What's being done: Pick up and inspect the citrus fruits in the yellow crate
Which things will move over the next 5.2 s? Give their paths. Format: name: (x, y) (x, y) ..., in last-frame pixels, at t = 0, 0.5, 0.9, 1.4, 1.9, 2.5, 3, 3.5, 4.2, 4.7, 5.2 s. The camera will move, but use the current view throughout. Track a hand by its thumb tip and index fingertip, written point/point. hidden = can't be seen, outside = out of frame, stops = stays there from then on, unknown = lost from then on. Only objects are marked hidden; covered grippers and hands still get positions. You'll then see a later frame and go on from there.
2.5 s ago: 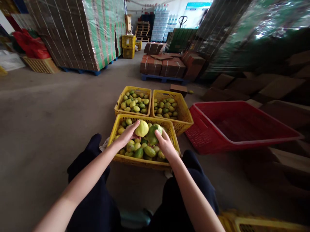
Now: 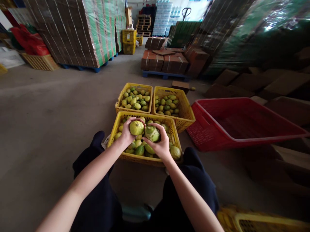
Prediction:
yellow lemon: (137, 128) (136, 128) (136, 128) (137, 127) (142, 128) (136, 127) (141, 134) (138, 137) (152, 131) stops
bumpy green lemon: (152, 133) (151, 134) (150, 134) (150, 134) (154, 134) (156, 135) (157, 125) (137, 124) (136, 126) (136, 126) (135, 122)
left hand: (137, 116)/(139, 120) (134, 115)/(138, 120) (131, 114)/(135, 119) (133, 117)/(139, 119) (137, 122)/(142, 127) (136, 119)/(140, 119) (141, 124)/(144, 123) (135, 118)/(138, 121) (136, 113)/(140, 121) (132, 113)/(138, 118) (131, 115)/(137, 119)
right hand: (142, 137)/(150, 125) (141, 137)/(149, 125) (140, 138)/(147, 125) (144, 133)/(148, 125) (157, 125)/(154, 128) (160, 123)/(153, 129) (153, 123)/(153, 119) (130, 145)/(133, 128) (140, 134)/(153, 122) (140, 133)/(151, 122) (155, 121)/(153, 124)

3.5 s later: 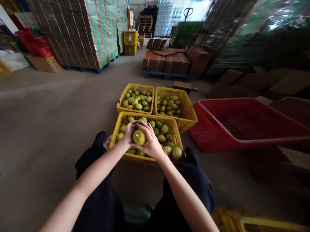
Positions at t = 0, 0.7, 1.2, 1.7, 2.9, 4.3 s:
yellow lemon: (139, 137) (154, 131) (153, 131) (154, 130) (155, 129) hidden
bumpy green lemon: (139, 124) (138, 127) (138, 127) (137, 123) (140, 124) (141, 132)
left hand: (137, 118)/(139, 121) (138, 114)/(142, 122) (134, 114)/(140, 118) (133, 116)/(138, 119) (136, 114)/(144, 115) (142, 121)/(145, 122)
right hand: (132, 145)/(135, 129) (141, 135)/(155, 122) (142, 134)/(153, 123) (157, 121)/(155, 124) (161, 121)/(154, 124) unknown

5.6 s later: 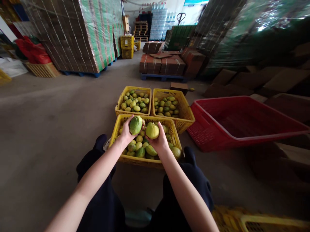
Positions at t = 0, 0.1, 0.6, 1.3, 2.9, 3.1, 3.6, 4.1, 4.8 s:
bumpy green lemon: (136, 125) (137, 127) (135, 124) (135, 120) (113, 124) (116, 124) (132, 149) hidden hidden
left hand: (134, 116)/(139, 116) (135, 119)/(141, 117) (132, 117)/(138, 118) (138, 123)/(130, 113) (109, 119)/(111, 117) (113, 120)/(116, 117) (135, 142)/(137, 144) unknown
right hand: (156, 122)/(151, 125) (156, 122)/(149, 125) (154, 124)/(153, 123) (145, 129)/(156, 122) (134, 128)/(137, 126) (142, 152)/(143, 151) (152, 155)/(153, 151) (154, 158)/(156, 152) (152, 142)/(153, 138)

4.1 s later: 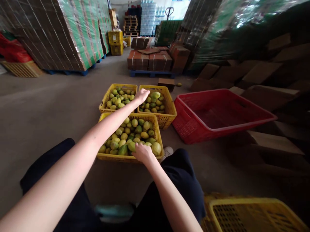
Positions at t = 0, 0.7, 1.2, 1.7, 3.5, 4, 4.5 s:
green and pale yellow lemon: hidden hidden (139, 124) (141, 124) (124, 127) (123, 127) (126, 127)
right hand: (133, 153)/(135, 148) (130, 138)/(133, 134) (129, 127)/(136, 124) (132, 126)/(139, 124) (129, 121)/(123, 122) (126, 119)/(122, 123) (127, 117)/(124, 125)

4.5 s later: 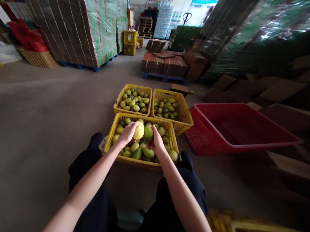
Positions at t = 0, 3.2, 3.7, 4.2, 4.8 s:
green and pale yellow lemon: (148, 133) (142, 137) (138, 130) (139, 130) (143, 132)
bright yellow lemon: (139, 131) hidden (153, 132) (157, 135) (155, 135)
left hand: (138, 121)/(139, 125) (140, 125)/(147, 133) (134, 124)/(139, 123) (136, 125)/(142, 126) (140, 124)/(141, 130)

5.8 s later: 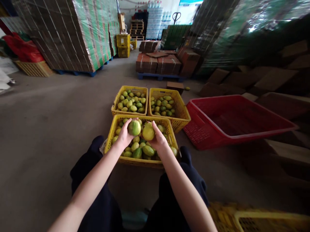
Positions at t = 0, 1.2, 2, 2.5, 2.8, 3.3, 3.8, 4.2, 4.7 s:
green and pale yellow lemon: (134, 128) (133, 142) (134, 140) (133, 133) (131, 132) (132, 131) (134, 130) (132, 130) (132, 127)
bright yellow lemon: (148, 131) (147, 145) (147, 141) (146, 134) (147, 135) (147, 136) (147, 135) (146, 135) hidden
left hand: (132, 118)/(136, 119) (131, 132)/(140, 138) (133, 131)/(141, 136) (130, 124)/(132, 126) (128, 124)/(132, 124) (129, 125)/(133, 124) (130, 122)/(133, 122) (128, 124)/(132, 122) (127, 123)/(133, 121)
right hand: (151, 122)/(148, 123) (153, 144)/(142, 137) (154, 136)/(144, 134) (145, 125)/(146, 128) (148, 126)/(146, 128) (148, 127)/(147, 129) (148, 128)/(146, 129) (147, 130)/(145, 129) unknown

